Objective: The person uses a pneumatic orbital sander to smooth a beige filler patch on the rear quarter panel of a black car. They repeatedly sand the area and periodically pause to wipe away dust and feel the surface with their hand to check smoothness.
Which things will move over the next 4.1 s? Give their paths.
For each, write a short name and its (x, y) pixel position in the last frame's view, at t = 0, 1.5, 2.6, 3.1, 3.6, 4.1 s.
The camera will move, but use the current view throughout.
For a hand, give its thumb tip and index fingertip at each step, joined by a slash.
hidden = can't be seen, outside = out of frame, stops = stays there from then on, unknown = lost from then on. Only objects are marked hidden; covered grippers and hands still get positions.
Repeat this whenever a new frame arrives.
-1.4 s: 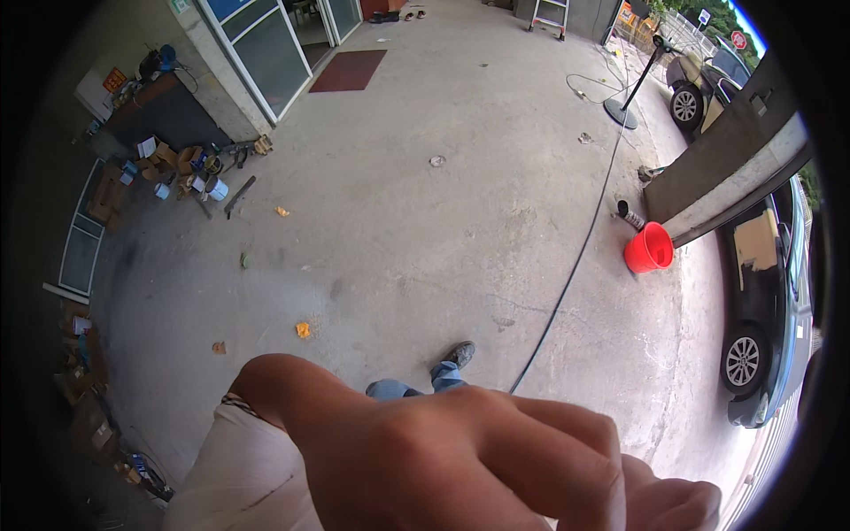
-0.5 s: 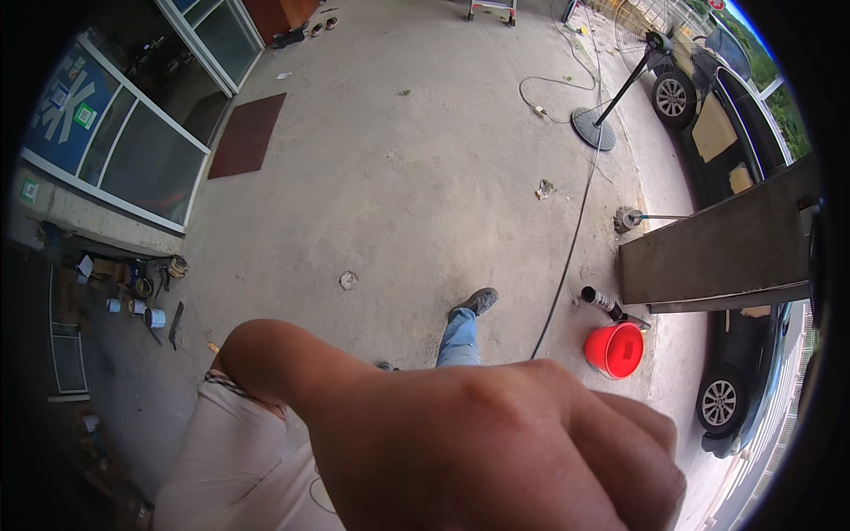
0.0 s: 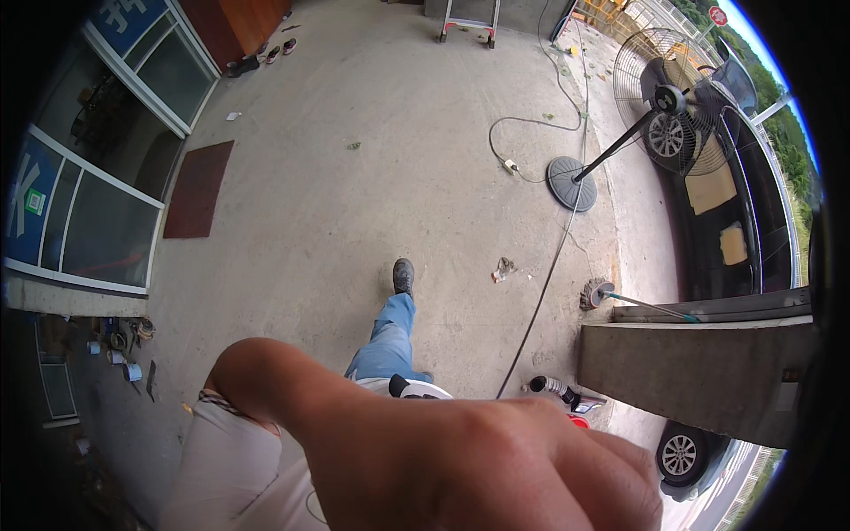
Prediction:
black pedestal fan: (644, 119) (653, 144) (675, 169) (679, 204) (672, 229) (673, 230)
right hand: (461, 475)/(453, 470) (626, 140)/(627, 148) (654, 161)/(655, 162) (666, 193)/(669, 193) (662, 214)/(666, 215) (664, 217)/(668, 218)

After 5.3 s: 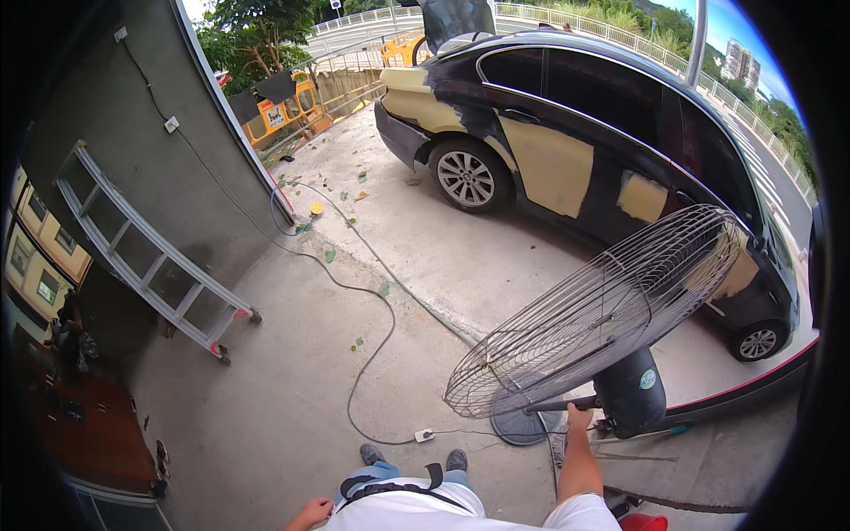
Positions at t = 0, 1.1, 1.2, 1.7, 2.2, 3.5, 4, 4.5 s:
black pedestal fan: (604, 365) (477, 207) stops
pneumatic orbital sander: (316, 211) (316, 211) (316, 211) (316, 211) (316, 211) (372, 182) (367, 119) (383, 106)
blue and grey air hose: (274, 194) (274, 194) (274, 194) (274, 194) (279, 188) (284, 104) (306, 111) (332, 102)
left hand: (337, 502)/(334, 503) (241, 340)/(244, 345) (243, 319)/(246, 324) (268, 235)/(263, 238) (280, 209)/(278, 215) (273, 78)/(272, 80) (307, 126)/(309, 128) (332, 124)/(338, 121)
right hand: (568, 405)/(579, 398) (385, 357)/(388, 362) (378, 333)/(380, 338) (368, 222)/(371, 227) (320, 229)/(321, 237) (366, 183)/(368, 186) (363, 114)/(370, 119) (380, 103)/(388, 109)

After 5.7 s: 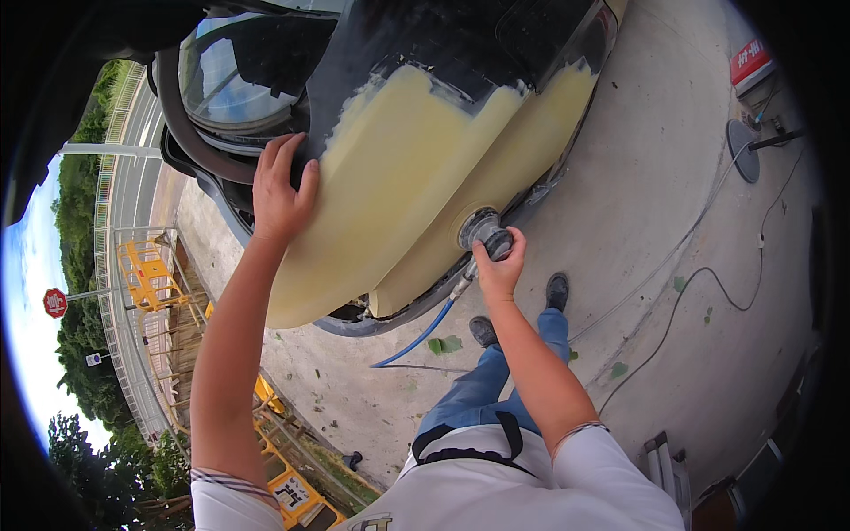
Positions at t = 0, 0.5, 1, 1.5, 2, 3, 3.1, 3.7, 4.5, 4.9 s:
pneumatic orbital sander: (487, 236) (523, 191) (593, 93) (621, 133) (605, 160) (556, 149) (550, 157) (532, 184) (515, 202) (528, 182)
blue and grey air hose: (418, 340) (491, 258) (571, 197) (611, 201) (571, 223) (586, 245) (580, 247) (556, 248) (566, 235) (555, 255)
left hand: (310, 163)/(300, 135) (298, 175)/(290, 149) (291, 184)/(278, 153) (641, 197)/(623, 189) (618, 194)/(610, 191) (568, 161)/(538, 156) (562, 171)/(532, 166) (549, 193)/(520, 199) (534, 211)/(499, 219) (539, 178)/(532, 189)
right hand: (478, 240)/(506, 228) (516, 186)/(540, 179) (590, 92)/(609, 87) (643, 147)/(639, 124) (635, 163)/(603, 175) (578, 163)/(564, 161) (572, 174)/(559, 170) (552, 203)/(538, 193) (541, 220)/(526, 212) (546, 205)/(534, 198)

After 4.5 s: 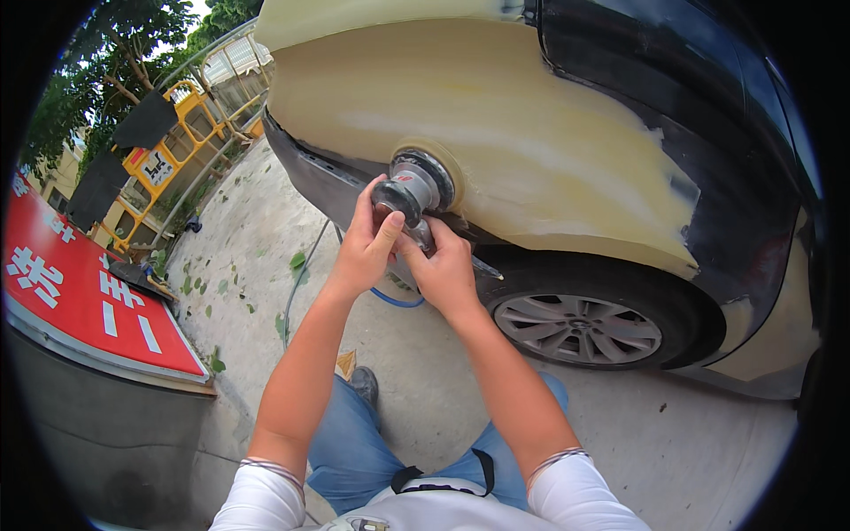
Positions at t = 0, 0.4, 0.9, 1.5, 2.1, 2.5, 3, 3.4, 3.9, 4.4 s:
pneumatic orbital sander: (412, 189) (450, 200) (434, 202) (432, 192) (444, 213) (464, 235) (430, 197) (401, 188) (397, 176) (430, 185)
blue and grey air hose: (390, 300) (347, 274) (354, 259) (368, 261) (388, 262) (394, 265) (440, 296) (417, 292) (406, 281) (355, 276)
left hand: (402, 212)/(384, 178) (462, 216)/(436, 199) (441, 203)/(424, 200) (439, 190)/(425, 186) (452, 213)/(440, 210) (460, 226)/(448, 224) (430, 192)/(418, 192) (401, 180)/(391, 182) (393, 167)/(385, 167) (433, 182)/(420, 182)
right hand: (395, 236)/(411, 224) (428, 250)/(437, 234) (489, 388)/(490, 382) (484, 398)/(483, 393) (488, 402)/(485, 397) (488, 401)/(486, 396) (489, 401)/(487, 395) (484, 398)/(481, 394) (479, 395)/(478, 392) (427, 262)/(438, 227)

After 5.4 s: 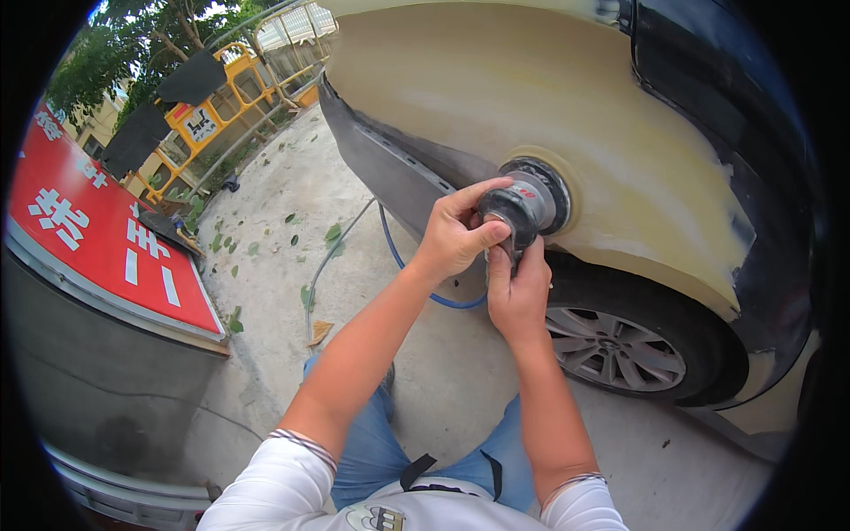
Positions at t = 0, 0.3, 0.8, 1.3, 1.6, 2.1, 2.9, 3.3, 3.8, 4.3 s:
pneumatic orbital sander: (525, 206) (471, 179) (524, 217) (550, 185) (537, 195) (468, 164) (522, 166) (545, 183) (522, 174) (549, 223)
blue and grey air hose: (394, 252) (429, 281) (418, 249) (472, 313) (478, 311) (449, 289) (483, 301) (498, 313) (487, 308) (498, 329)
left hand: (504, 234)/(504, 185) (445, 197)/(450, 164) (497, 241)/(494, 187) (530, 208)/(521, 159) (516, 215)/(511, 163) (435, 177)/(448, 148) (503, 177)/(493, 133) (532, 203)/(515, 146) (500, 190)/(489, 142) (541, 243)/(525, 182)
right hand: (488, 245)/(506, 228) (450, 224)/(470, 217) (494, 257)/(512, 243) (522, 239)/(532, 233) (507, 245)/(526, 243) (452, 216)/(476, 215) (497, 227)/(518, 229) (516, 244)/(531, 237) (498, 234)/(516, 237) (516, 270)/(532, 266)

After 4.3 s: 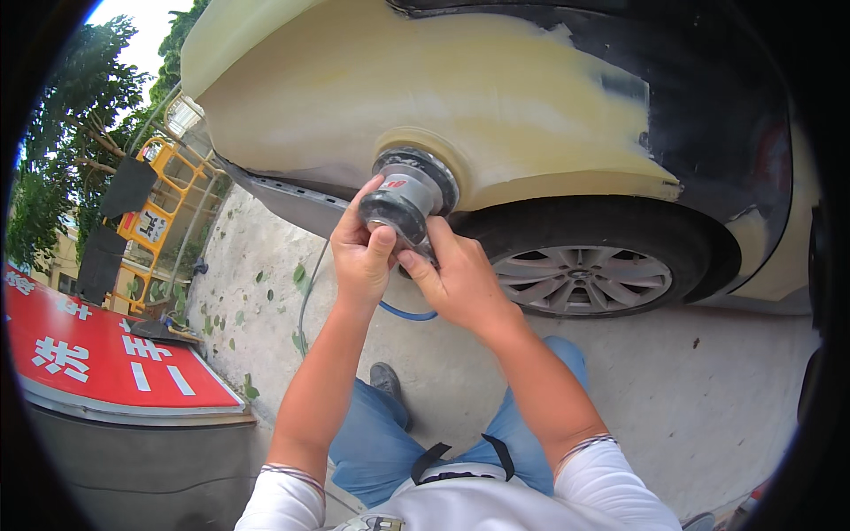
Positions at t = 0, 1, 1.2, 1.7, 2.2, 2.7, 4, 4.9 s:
pneumatic orbital sander: (408, 194) (353, 155) (327, 171) (323, 156) (311, 149) (468, 125) (377, 150) (285, 167)
blue and grey air hose: (400, 313) (351, 312) (346, 295) (332, 303) (334, 302) (397, 343) (361, 327) (318, 290)
left hand: (386, 220)/(375, 167) (330, 173)/(337, 144) (298, 186)/(313, 163) (295, 166)/(315, 147) (283, 157)/(308, 147) (473, 135)/(451, 96) (360, 150)/(365, 127) (259, 177)/(282, 167)
right hand: (395, 252)/(420, 240) (346, 209)/(361, 199) (323, 220)/(342, 203) (319, 204)/(342, 198) (311, 196)/(339, 190) (481, 176)/(453, 169) (370, 203)/(387, 199) (290, 205)/(314, 196)

